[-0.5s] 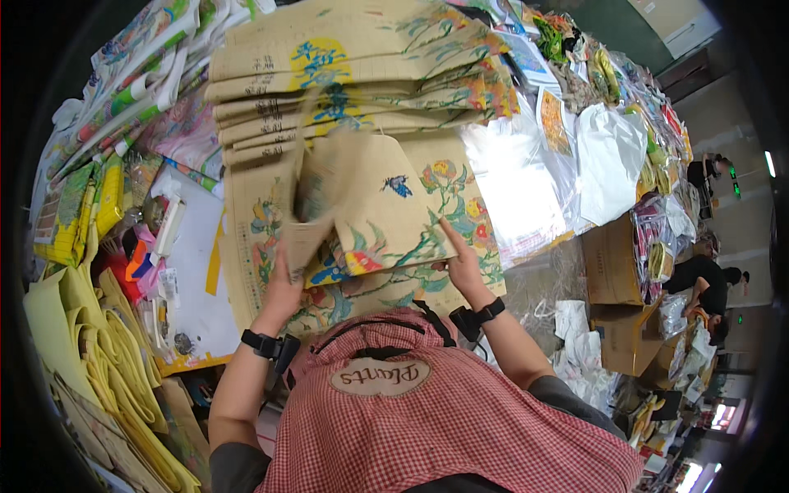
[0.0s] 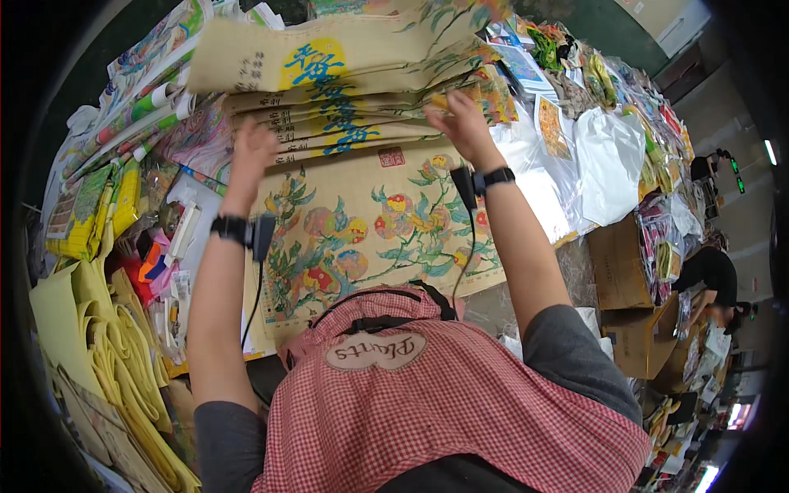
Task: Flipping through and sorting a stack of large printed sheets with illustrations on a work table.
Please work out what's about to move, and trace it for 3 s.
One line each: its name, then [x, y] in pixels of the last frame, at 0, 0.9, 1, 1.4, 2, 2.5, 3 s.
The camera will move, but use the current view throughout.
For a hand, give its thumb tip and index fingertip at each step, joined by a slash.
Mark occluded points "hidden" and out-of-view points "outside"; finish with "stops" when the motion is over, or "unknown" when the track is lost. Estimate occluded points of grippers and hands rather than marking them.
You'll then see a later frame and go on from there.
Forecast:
beige printed canvas with peaches and red seal: [374, 228] [368, 226] [368, 227] [362, 239] [368, 196] [379, 241] [382, 240]
left hand: [270, 134]/[263, 125] [352, 312]/[360, 291] [349, 312]/[356, 293] [329, 316]/[326, 303] [283, 307]/[286, 294] [285, 316]/[273, 311] [265, 305]/[263, 311]
right hand: [452, 96]/[443, 91] [517, 190]/[506, 192] [521, 194]/[508, 194] [539, 248]/[536, 237] [576, 201]/[569, 183] [516, 255]/[513, 246] [536, 258]/[524, 259]

